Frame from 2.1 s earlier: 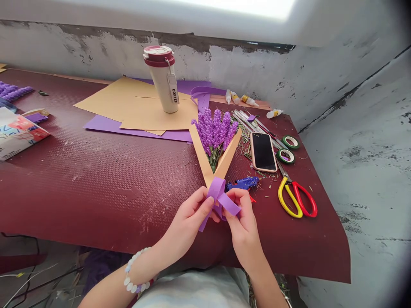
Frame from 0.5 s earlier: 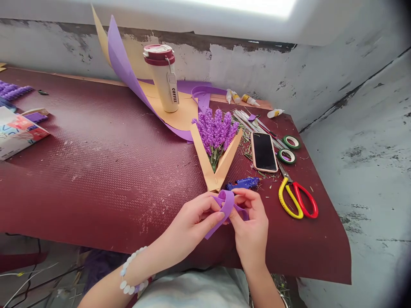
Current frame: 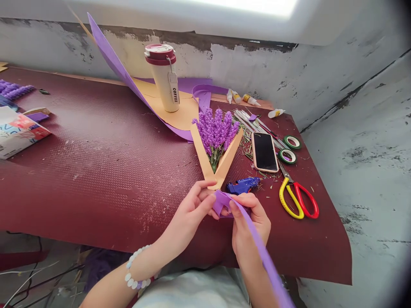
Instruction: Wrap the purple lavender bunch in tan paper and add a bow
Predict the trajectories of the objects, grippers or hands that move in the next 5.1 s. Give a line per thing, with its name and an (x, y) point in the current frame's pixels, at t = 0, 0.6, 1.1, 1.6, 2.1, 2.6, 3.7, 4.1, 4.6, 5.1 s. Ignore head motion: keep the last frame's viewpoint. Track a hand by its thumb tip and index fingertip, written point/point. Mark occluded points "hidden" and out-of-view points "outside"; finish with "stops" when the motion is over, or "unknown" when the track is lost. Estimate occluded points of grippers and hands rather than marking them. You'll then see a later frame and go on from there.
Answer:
purple ribbon bow: (222, 202) (224, 200) (229, 217) (224, 213) (219, 216) (215, 212) (216, 207) (223, 206) (222, 212) (221, 208)
left hand: (217, 194)/(220, 186) (223, 205)/(227, 200) (228, 215)/(233, 221) (227, 213)/(227, 220) (222, 205)/(222, 217) (222, 205)/(221, 211) (222, 199)/(222, 206) (222, 203)/(224, 198) (225, 205)/(221, 215) (225, 205)/(222, 211)
right hand: (229, 202)/(231, 203) (231, 198)/(233, 198) (239, 210)/(238, 213) (228, 212)/(234, 194) (225, 211)/(223, 207) (227, 213)/(216, 198) (230, 205)/(225, 201) (227, 205)/(226, 206) (237, 207)/(232, 197) (233, 207)/(228, 189)

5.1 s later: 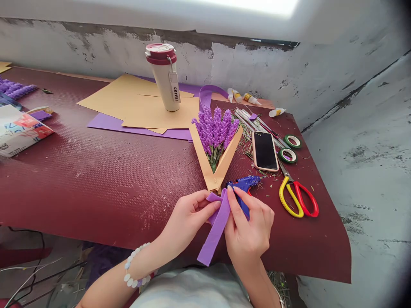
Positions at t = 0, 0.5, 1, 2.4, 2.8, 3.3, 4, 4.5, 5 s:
purple ribbon bow: (221, 206) (219, 205) (219, 207) (224, 204) (221, 202) (225, 200) (224, 198) (222, 198) (223, 207)
left hand: (225, 203)/(222, 209) (222, 205)/(219, 206) (222, 209)/(220, 208) (225, 199)/(231, 213) (218, 186)/(230, 208) (221, 197)/(231, 209) (226, 203)/(233, 205) (223, 200)/(225, 204) (222, 199)/(231, 200)
right hand: (233, 205)/(228, 187) (241, 208)/(227, 188) (223, 202)/(224, 205) (232, 199)/(230, 204) (228, 198)/(226, 203) (231, 196)/(229, 200) (229, 194)/(229, 198) (229, 194)/(227, 199) (232, 201)/(229, 207)

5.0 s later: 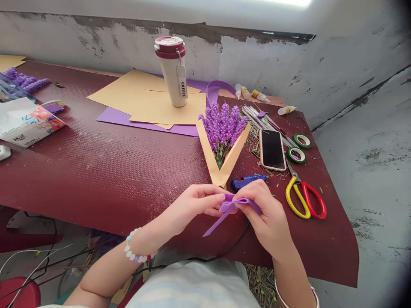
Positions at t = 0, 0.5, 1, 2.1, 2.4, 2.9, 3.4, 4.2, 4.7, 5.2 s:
purple ribbon bow: (229, 204) (228, 196) (219, 189) (218, 196) (222, 185) (221, 178) (216, 178) (223, 179) (220, 179) (217, 178)
left hand: (229, 196)/(238, 197) (223, 191)/(235, 196) (228, 192)/(227, 190) (217, 199)/(214, 204) (224, 184)/(220, 189) (219, 177)/(216, 179) (214, 178)/(209, 180) (220, 179)/(211, 185) (221, 175)/(212, 184) (216, 177)/(211, 185)
right hand: (239, 198)/(235, 204) (238, 192)/(235, 195) (226, 187)/(225, 189) (224, 203)/(223, 199) (229, 190)/(228, 189) (225, 179)/(226, 182) (220, 179)/(222, 183) (234, 179)/(233, 174) (232, 187)/(222, 180) (227, 191)/(220, 180)

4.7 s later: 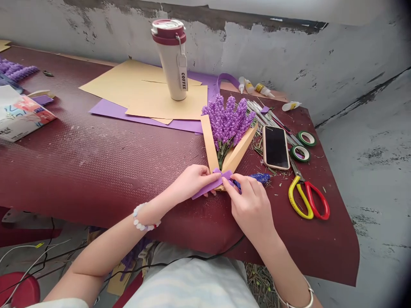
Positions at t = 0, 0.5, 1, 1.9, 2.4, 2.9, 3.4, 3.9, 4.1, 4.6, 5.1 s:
blue hot glue gun: (258, 179) (258, 179) (258, 179) (258, 179) (258, 179) (254, 191) (253, 227) (234, 214) (223, 214) (224, 226) (230, 228)
left hand: (223, 174)/(213, 183) (218, 176)/(213, 184) (217, 184)/(207, 192) (221, 183)/(222, 173) (218, 172)/(220, 174) (220, 173)/(221, 175) (220, 172)/(222, 172) (220, 172)/(222, 172) (220, 173)/(221, 172) (221, 175)/(220, 174) (221, 176)/(220, 179)
right hand: (235, 187)/(224, 179) (229, 190)/(222, 179) (230, 190)/(220, 179) (228, 180)/(221, 178) (246, 175)/(243, 171) (249, 199)/(256, 197) (240, 229)/(241, 227) (231, 216)/(231, 213) (241, 223)/(231, 208) (252, 235)/(237, 219) (247, 235)/(236, 218)

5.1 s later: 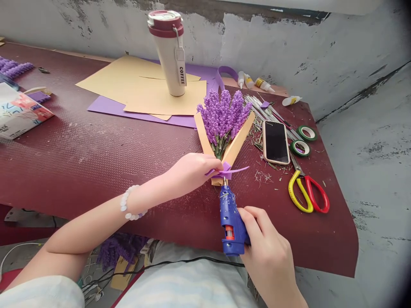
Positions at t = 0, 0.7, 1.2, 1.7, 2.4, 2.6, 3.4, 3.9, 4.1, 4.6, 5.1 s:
blue hot glue gun: (231, 222) (230, 218) (228, 209) (229, 209) (237, 217) (240, 221) (234, 215) (230, 207) (231, 207) stops
left hand: (220, 171)/(219, 174) (219, 170)/(226, 176) (218, 169)/(223, 173) (218, 169)/(223, 173) (213, 166)/(222, 172) (220, 170)/(224, 172) (223, 171)/(223, 174) (220, 167)/(225, 173) stops
right hand: (247, 229)/(236, 213) (241, 223)/(234, 210) (233, 213)/(232, 208) (235, 210)/(233, 216) (239, 218)/(235, 215) (241, 223)/(238, 217) (237, 217)/(233, 213) (235, 209)/(232, 212) (237, 209)/(236, 218) (237, 210)/(241, 222) (235, 212)/(236, 220)

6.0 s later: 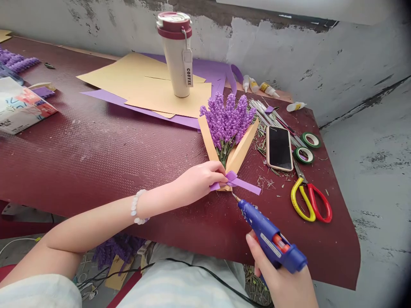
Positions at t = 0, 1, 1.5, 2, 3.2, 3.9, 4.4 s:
blue hot glue gun: (268, 235) (249, 214) (243, 210) (241, 211) (301, 250) (254, 196) (264, 184)
left hand: (224, 184)/(227, 186) (221, 171)/(223, 176) (220, 170)/(224, 175) (220, 171)/(223, 175) (223, 196)/(226, 183) (230, 206)/(226, 182) (230, 202)/(230, 185)
right hand: (249, 232)/(251, 240) (235, 215)/(238, 219) (231, 212)/(235, 221) (230, 212)/(234, 221) (272, 235)/(271, 234) (256, 204)/(266, 194) (236, 191)/(229, 180)

